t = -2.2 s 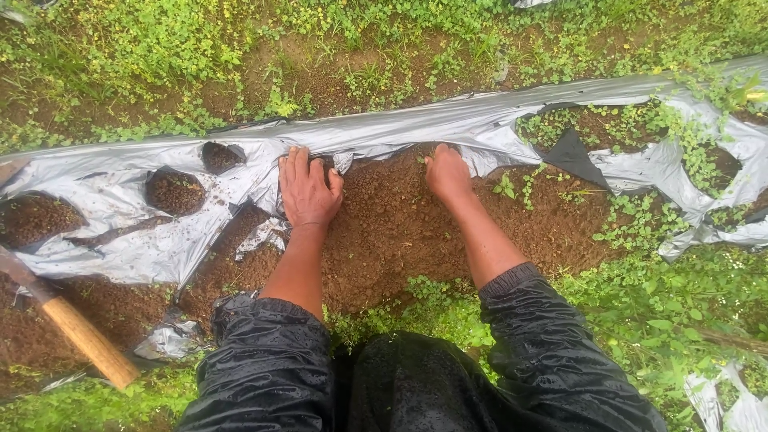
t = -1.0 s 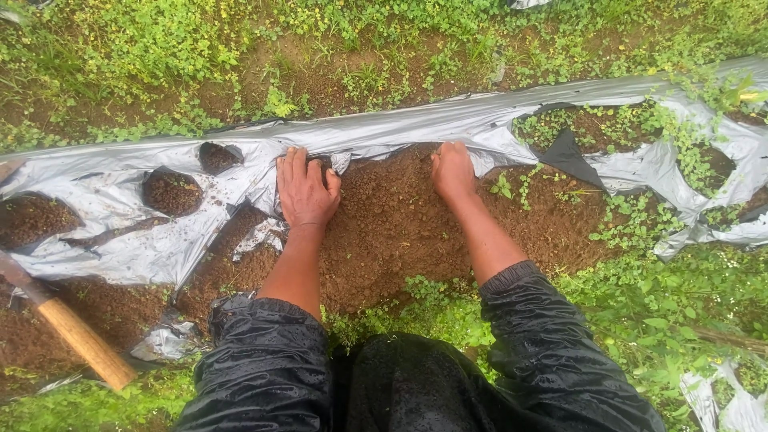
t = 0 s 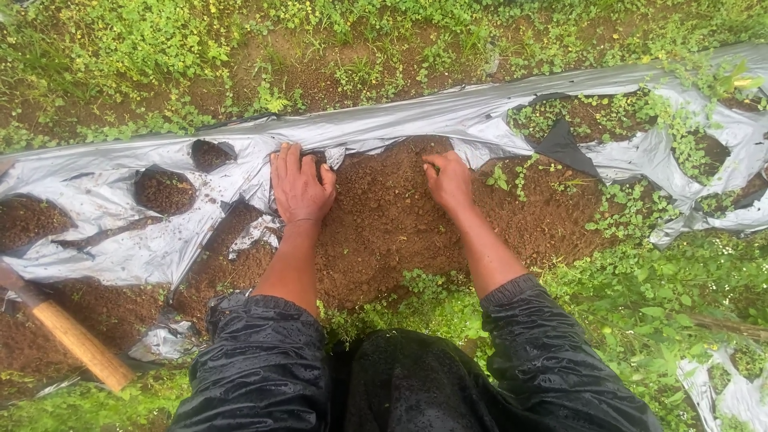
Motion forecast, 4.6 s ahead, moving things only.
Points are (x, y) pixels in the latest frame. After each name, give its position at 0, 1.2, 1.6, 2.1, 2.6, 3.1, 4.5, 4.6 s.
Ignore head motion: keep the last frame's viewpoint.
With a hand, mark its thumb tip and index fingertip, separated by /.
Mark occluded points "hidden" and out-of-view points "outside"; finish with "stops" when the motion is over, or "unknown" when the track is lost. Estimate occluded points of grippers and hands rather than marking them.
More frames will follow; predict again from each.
bunch of small green weeds: (434, 169) (506, 198) (522, 183) (524, 177) (538, 174) (529, 164) (534, 166) (536, 166)
right hand: (424, 169)/(422, 162) (498, 199)/(500, 198) (510, 187)/(525, 189) (517, 188)/(522, 193) (535, 184)/(534, 173) (526, 174)/(533, 176) stops

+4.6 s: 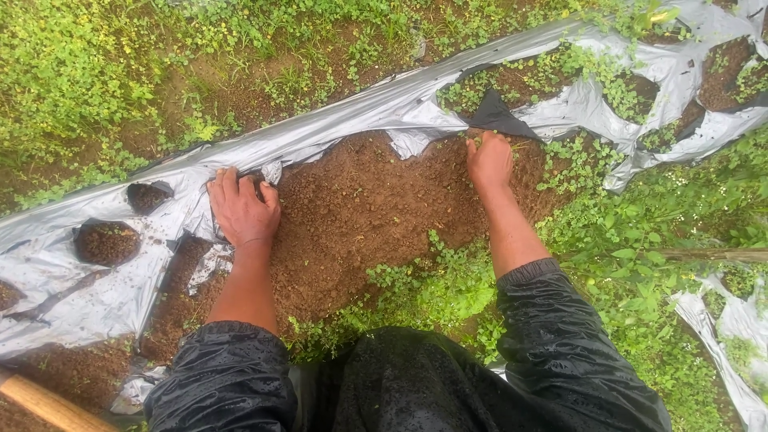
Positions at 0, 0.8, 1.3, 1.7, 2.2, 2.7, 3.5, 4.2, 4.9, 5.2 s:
bunch of small green weeds: (476, 140) (488, 139) (479, 165) (485, 149) (473, 152) (517, 169) (508, 189) hidden hidden hidden
right hand: (471, 145)/(478, 149) (481, 148)/(494, 132) (471, 163)/(469, 163) (477, 151)/(485, 144) (469, 153)/(469, 156) (503, 172)/(510, 166) (499, 187)/(496, 183) (476, 277)/(479, 274) (437, 245)/(446, 235) (437, 240)/(438, 237)

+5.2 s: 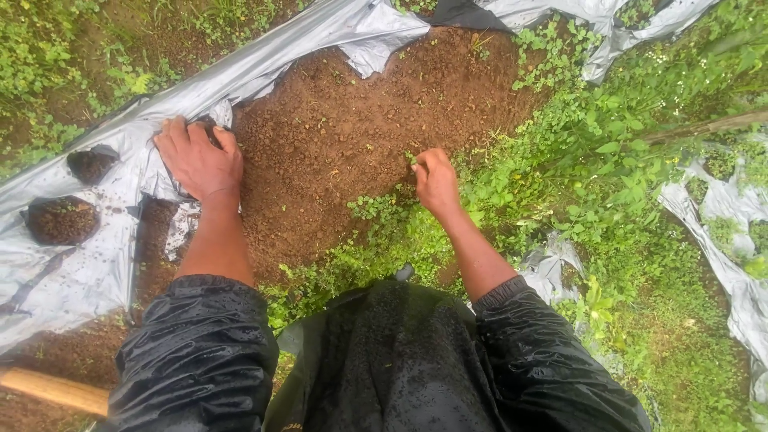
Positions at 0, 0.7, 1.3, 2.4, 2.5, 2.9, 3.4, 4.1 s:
leafy green weed sprig: (412, 160) (451, 199) hidden hidden hidden hidden hidden hidden
right hand: (417, 165)/(417, 162) (437, 198)/(452, 191) (444, 198)/(442, 208) (434, 185)/(443, 181) (439, 185)/(437, 185) (446, 200)/(443, 196) (419, 229)/(419, 221) (412, 202)/(418, 205)

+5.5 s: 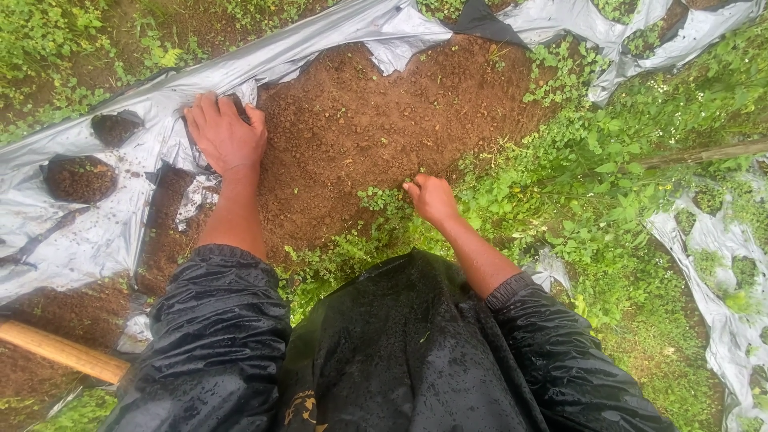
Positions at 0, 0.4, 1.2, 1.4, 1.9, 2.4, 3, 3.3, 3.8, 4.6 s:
right hand: (406, 191)/(413, 193) (407, 210)/(411, 220) (406, 215)/(414, 220) (390, 201)/(397, 197) (379, 200)/(382, 205) (398, 214)/(402, 212) (394, 212)/(397, 209) (382, 215)/(394, 210) (394, 209)/(396, 211) (384, 218)/(405, 200)

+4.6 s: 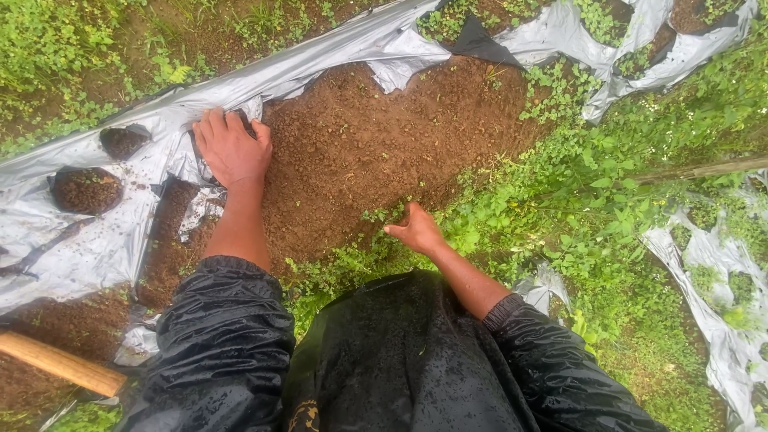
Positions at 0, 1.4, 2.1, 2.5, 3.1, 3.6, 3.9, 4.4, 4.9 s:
right hand: (384, 230)/(405, 213) (392, 227)/(396, 232) (431, 229)/(434, 231) (376, 225)/(391, 218) (412, 227)/(418, 231) (395, 217)/(404, 220) (398, 211)/(401, 212) (431, 225)/(437, 225) (410, 224)/(428, 216)

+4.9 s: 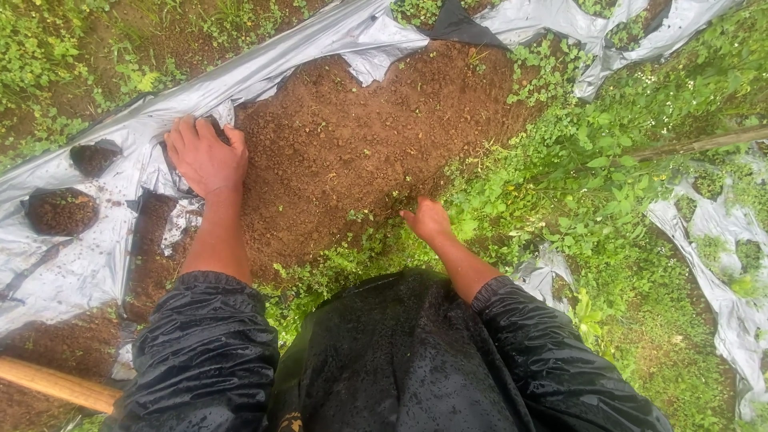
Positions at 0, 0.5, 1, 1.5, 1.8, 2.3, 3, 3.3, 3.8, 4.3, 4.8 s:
left hand: (227, 130)/(207, 129) (225, 129)/(207, 129) (223, 130)/(206, 130) (223, 130)/(207, 131) (223, 129)/(206, 131) (224, 129)/(206, 131) (223, 124)/(204, 132) (223, 125)/(203, 129) (216, 124)/(196, 130) (212, 114)/(194, 125) (392, 150)/(386, 129)
right hand: (400, 220)/(418, 210) (467, 225)/(472, 226) (437, 179)/(453, 181) (447, 187)/(448, 193) (475, 191)/(477, 197) (439, 167)/(454, 174) (479, 184)/(477, 189) (461, 165)/(468, 170) (494, 187)/(486, 196) (534, 210)/(537, 218) (511, 195)/(511, 190)

